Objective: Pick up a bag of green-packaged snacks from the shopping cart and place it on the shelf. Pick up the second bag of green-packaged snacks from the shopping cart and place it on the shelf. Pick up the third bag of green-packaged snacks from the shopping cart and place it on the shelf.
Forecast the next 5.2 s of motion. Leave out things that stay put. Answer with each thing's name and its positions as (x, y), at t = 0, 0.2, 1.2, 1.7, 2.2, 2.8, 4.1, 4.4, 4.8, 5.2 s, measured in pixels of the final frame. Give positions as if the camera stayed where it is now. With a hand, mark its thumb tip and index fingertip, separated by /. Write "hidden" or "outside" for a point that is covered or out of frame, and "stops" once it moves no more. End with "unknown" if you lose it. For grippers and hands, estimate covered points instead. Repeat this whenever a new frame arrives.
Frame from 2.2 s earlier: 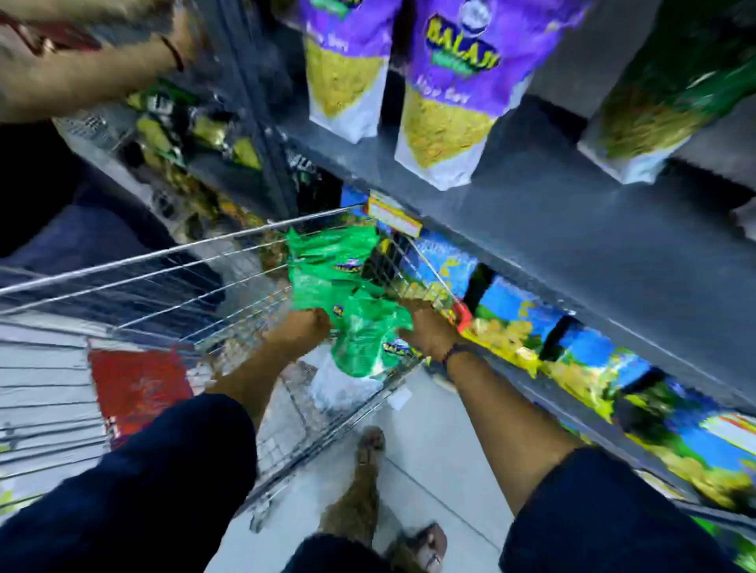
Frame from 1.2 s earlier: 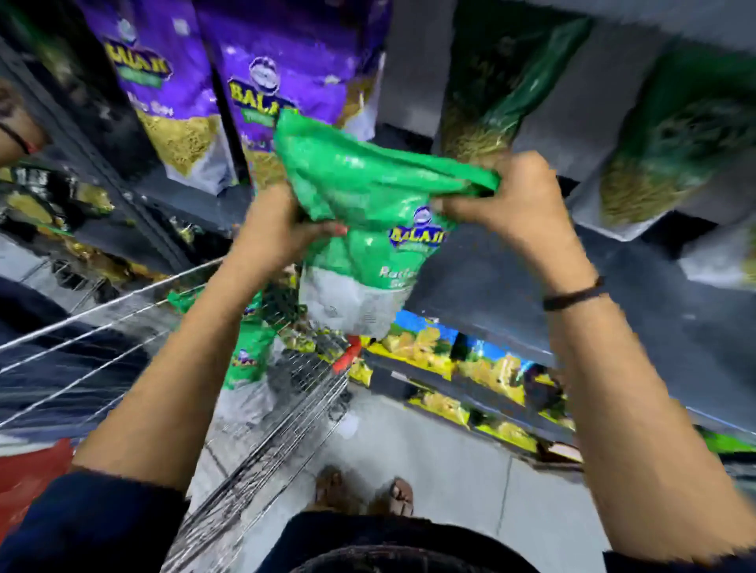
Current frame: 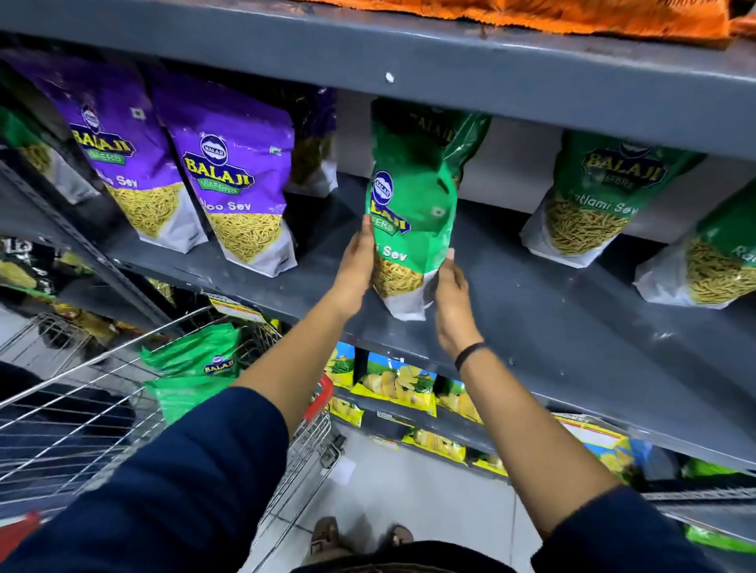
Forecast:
green Balaji snack bag: (411, 230) (414, 207) (420, 223) stops
green Balaji snack bag: (189, 398) (189, 398) (200, 419) (170, 397) (399, 332) (613, 271) (605, 254) stops
green Balaji snack bag: (197, 353) (197, 353) (197, 353) (197, 353) (197, 353) (197, 353) (197, 353) (197, 353) (197, 353) (200, 378)
left hand: (369, 215)/(386, 232) (383, 230)/(382, 242) (172, 415)/(173, 403) (126, 388)/(128, 376) (333, 286)/(336, 277) (580, 223)/(541, 216) (481, 265)/(488, 265) (321, 304)/(345, 314) (149, 399)/(157, 412) (169, 376)/(167, 381)
right hand: (441, 254)/(423, 257) (444, 223)/(423, 234) (223, 412)/(247, 389) (217, 383)/(225, 379) (481, 293)/(486, 267) (723, 236)/outside (631, 322)/(614, 324) (439, 322)/(432, 327) (216, 361)/(223, 356) (227, 362)/(235, 360)

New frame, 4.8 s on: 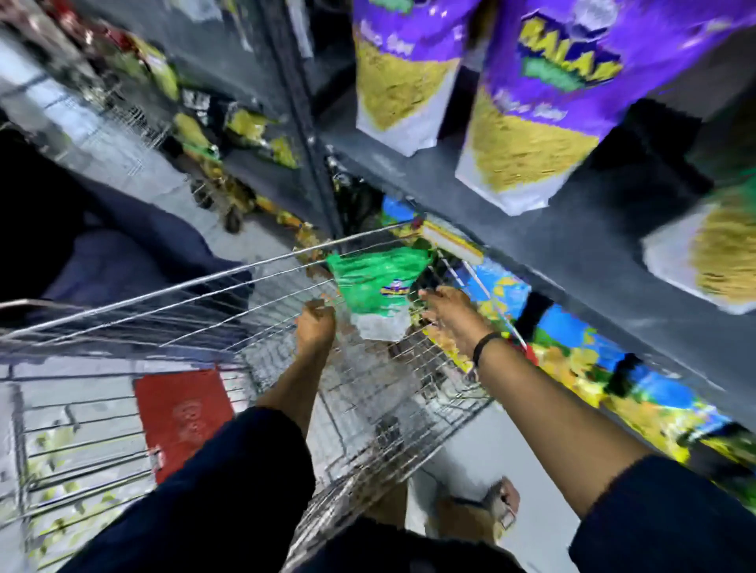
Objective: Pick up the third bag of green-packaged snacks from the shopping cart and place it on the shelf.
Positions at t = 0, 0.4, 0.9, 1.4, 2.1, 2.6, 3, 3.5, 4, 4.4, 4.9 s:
green Balaji snack bag: (379, 289) (378, 300) (403, 338) outside outside outside outside outside outside stops
left hand: (334, 308)/(334, 321) (351, 289)/(343, 291) (346, 323)/(342, 325) (628, 481)/(635, 517) outside outside outside outside outside outside (753, 306)/(682, 289)
right hand: (417, 294)/(418, 288) (409, 292)/(412, 291) (468, 326)/(472, 321) outside unknown

